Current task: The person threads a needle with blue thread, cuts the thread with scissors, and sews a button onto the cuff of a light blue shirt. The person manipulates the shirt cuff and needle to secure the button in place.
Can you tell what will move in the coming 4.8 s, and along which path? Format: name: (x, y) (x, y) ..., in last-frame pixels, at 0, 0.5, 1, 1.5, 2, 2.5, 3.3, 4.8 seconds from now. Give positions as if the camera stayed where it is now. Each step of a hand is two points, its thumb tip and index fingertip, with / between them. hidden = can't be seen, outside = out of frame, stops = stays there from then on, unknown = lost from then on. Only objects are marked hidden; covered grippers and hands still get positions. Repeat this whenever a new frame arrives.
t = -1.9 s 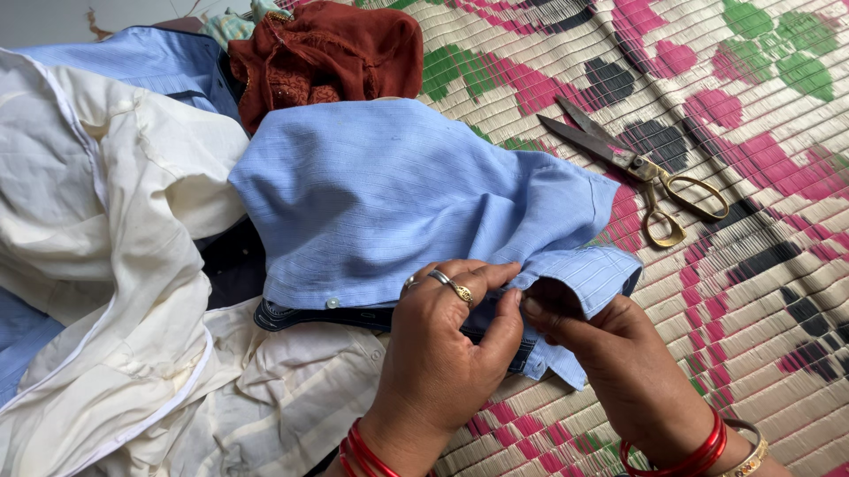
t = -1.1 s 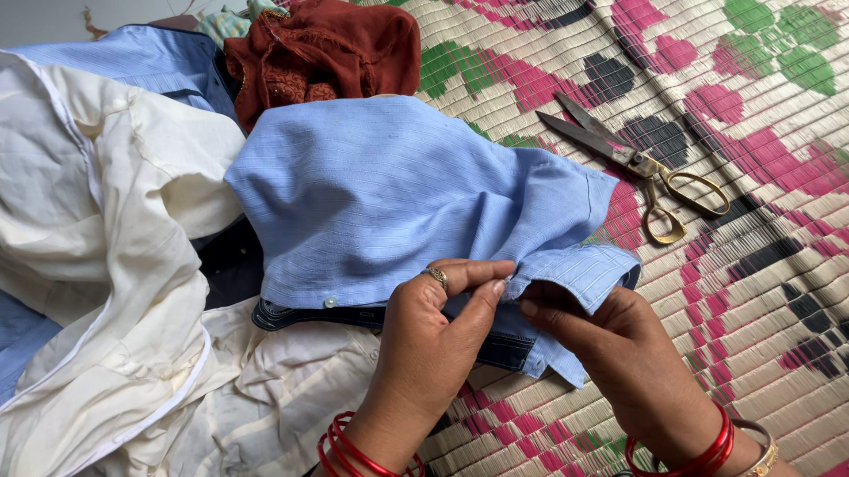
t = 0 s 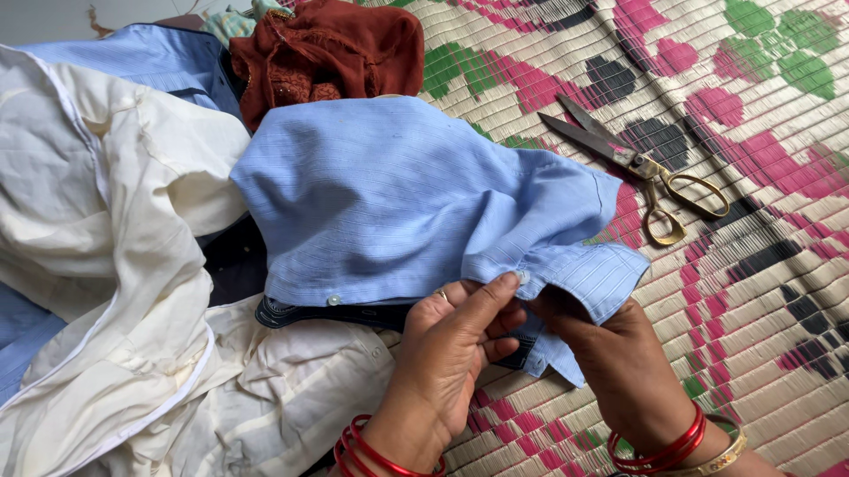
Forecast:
left hand: (501, 278)/(503, 293) (500, 283)/(503, 291) (507, 287)/(507, 298) (486, 278)/(488, 290) (515, 294)/(511, 307) (513, 296)/(512, 308) (491, 288)/(490, 297) (485, 285)/(484, 294)
right hand: (549, 308)/(540, 291) (549, 307)/(541, 290) (547, 318)/(539, 288) (559, 319)/(565, 286) (535, 308)/(532, 291) (551, 305)/(544, 289) (781, 185)/(776, 154) (686, 227)/(706, 192)

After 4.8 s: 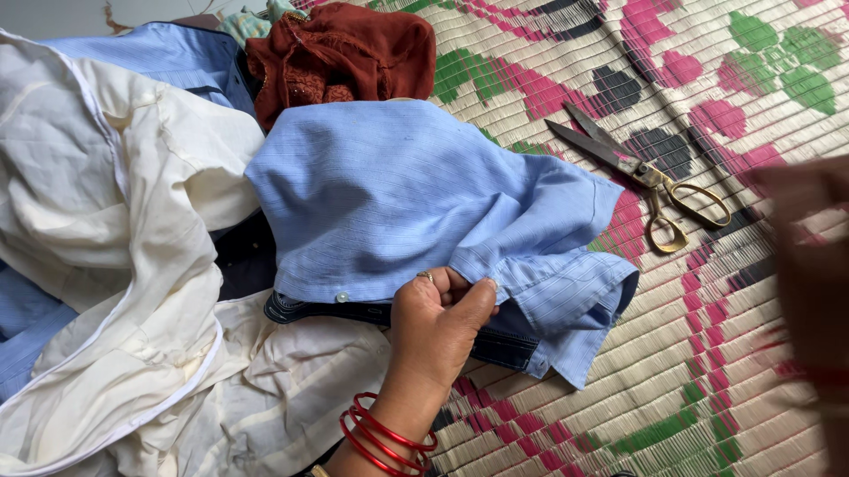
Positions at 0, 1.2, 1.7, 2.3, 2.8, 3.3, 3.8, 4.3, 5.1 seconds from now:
left hand: (490, 284)/(489, 294) (484, 285)/(484, 292) (484, 283)/(481, 293) (493, 282)/(491, 292) (498, 283)/(499, 292) (500, 283)/(501, 294) (505, 285)/(507, 296) (515, 291)/(509, 294) (501, 283)/(503, 290)
right hand: (689, 232)/(710, 198) (763, 189)/(769, 190) unknown

